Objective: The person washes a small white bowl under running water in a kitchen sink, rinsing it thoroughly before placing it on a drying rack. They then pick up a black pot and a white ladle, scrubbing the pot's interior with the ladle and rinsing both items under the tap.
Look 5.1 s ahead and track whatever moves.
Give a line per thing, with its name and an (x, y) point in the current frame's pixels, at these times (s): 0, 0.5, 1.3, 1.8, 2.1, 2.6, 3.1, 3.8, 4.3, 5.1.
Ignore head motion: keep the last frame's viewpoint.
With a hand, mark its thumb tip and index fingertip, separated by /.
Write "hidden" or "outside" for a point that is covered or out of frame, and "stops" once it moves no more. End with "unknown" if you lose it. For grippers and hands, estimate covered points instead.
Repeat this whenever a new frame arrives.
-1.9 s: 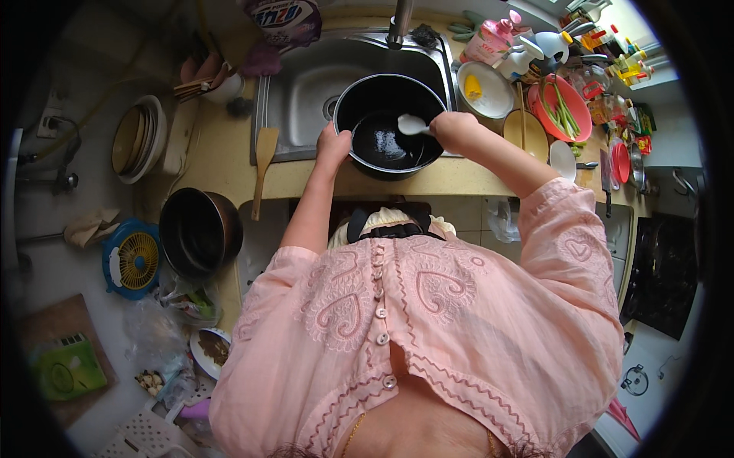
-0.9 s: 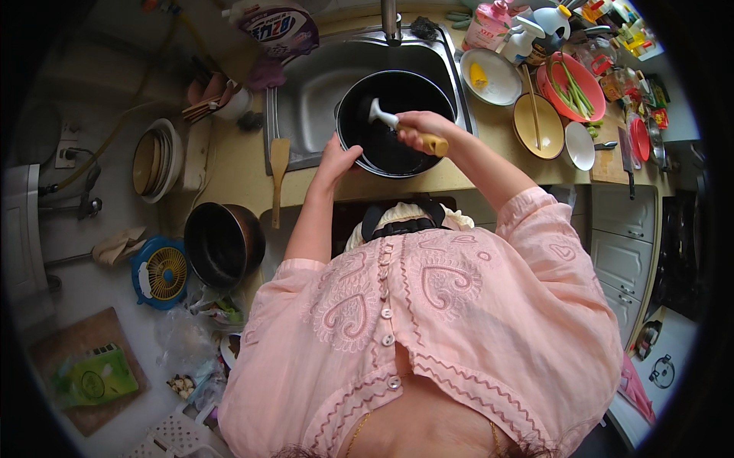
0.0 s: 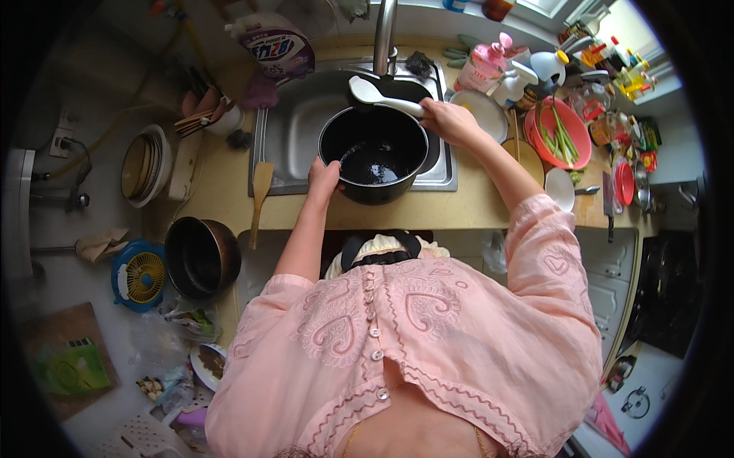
black pot with silver rim: (374, 152) (373, 152) (373, 148) (372, 148) (372, 147) (372, 148) (372, 147) (373, 147) (374, 146) (363, 163)
white dish brush with wooden handle: (404, 106) (358, 72) (356, 81) (358, 85) (357, 84) (357, 81) (355, 81) (358, 78) (361, 62) (397, 165)
left hand: (337, 164)/(335, 157) (337, 173)/(331, 163) (338, 170)/(333, 163) (339, 164)/(334, 161) (340, 164)/(335, 160) (341, 161)/(335, 160) (341, 161)/(335, 160) (343, 160)/(336, 158) (345, 167)/(337, 158) (325, 188)/(323, 174)
right hand: (419, 123)/(424, 109) (386, 68)/(388, 71) (383, 75)/(384, 78) (385, 77)/(386, 79) (385, 76)/(387, 78) (386, 75)/(385, 76) (384, 75)/(383, 74) (388, 72)/(384, 71) (388, 67)/(385, 62) (408, 178)/(413, 180)

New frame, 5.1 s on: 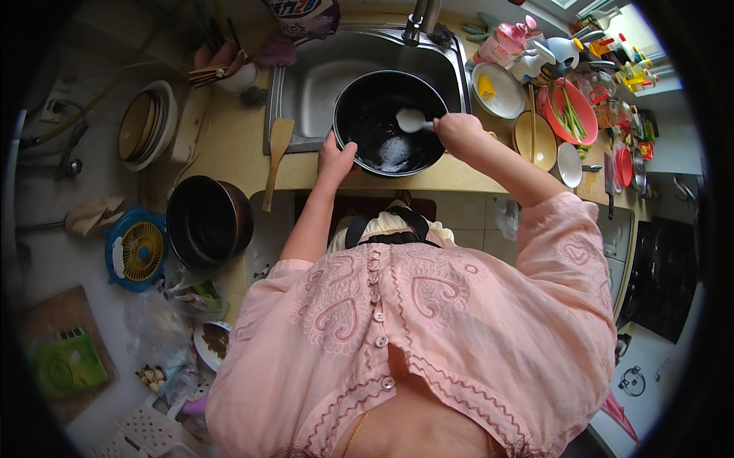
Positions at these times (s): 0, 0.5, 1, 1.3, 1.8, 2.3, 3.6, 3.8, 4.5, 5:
black pot with silver rim: (390, 123) (392, 132) (388, 126) (388, 133) (386, 133) (388, 132) (386, 136) (387, 133) (387, 135) (389, 139)
white dish brush with wooden handle: (427, 125) (394, 169) (414, 158) (404, 137) (402, 164) (399, 147) (400, 138) (405, 170) (406, 137) (401, 145)
left hand: (350, 145)/(346, 133) (350, 154)/(341, 134) (354, 154)/(343, 138) (365, 171)/(345, 146) (372, 175)/(348, 150) (376, 179)/(356, 157) (384, 184)/(366, 165) (372, 178)/(359, 157) (361, 173)/(354, 153) (380, 184)/(369, 166)
right hand: (438, 137)/(442, 140) (411, 174)/(410, 174) (435, 158)/(431, 158) (398, 135)/(392, 139) (413, 163)/(403, 160) (403, 147)/(396, 149) (396, 136)/(384, 135) (414, 175)/(403, 170) (407, 139)/(392, 134) (401, 147)/(390, 144)

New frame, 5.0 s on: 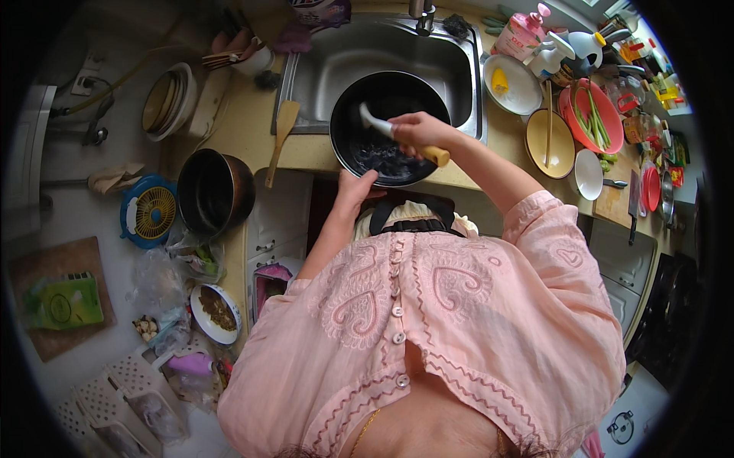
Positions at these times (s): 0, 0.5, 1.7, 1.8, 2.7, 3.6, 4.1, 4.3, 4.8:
black pot with silver rim: (390, 127) (393, 127) (390, 128) (392, 126) (388, 122) (393, 121) (396, 110) stops
white dish brush with wooden handle: (397, 133) (402, 132) (391, 150) (403, 127) (395, 136) (399, 133) (395, 117) (429, 102) (426, 102)
left hand: (376, 171)/(368, 152) (383, 173)/(377, 154) (360, 165)/(344, 137) (371, 172)/(356, 146) (357, 160)/(345, 133) (384, 169)/(372, 145) (353, 128)/(348, 110) (354, 120)/(352, 110) (357, 113)/(351, 107)
right hand: (395, 135)/(387, 132) (402, 132)/(391, 127) (395, 150)/(389, 144) (394, 128)/(386, 122) (402, 141)/(390, 136) (404, 134)/(392, 128) (416, 122)/(396, 117) (438, 113)/(438, 112) (437, 122)/(435, 120)

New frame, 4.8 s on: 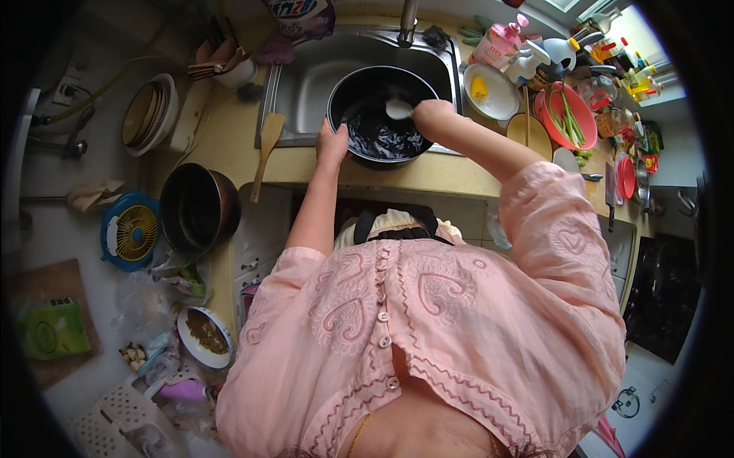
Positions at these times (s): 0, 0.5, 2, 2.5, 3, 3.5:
white dish brush with wooden handle: (411, 111) (408, 107) (383, 128) (391, 117) (384, 132) (425, 139)
right hand: (422, 130)/(419, 129) (413, 118)/(418, 120) (409, 143)/(389, 121) (399, 143)/(394, 138) (394, 127)/(385, 126) (431, 138)/(422, 141)

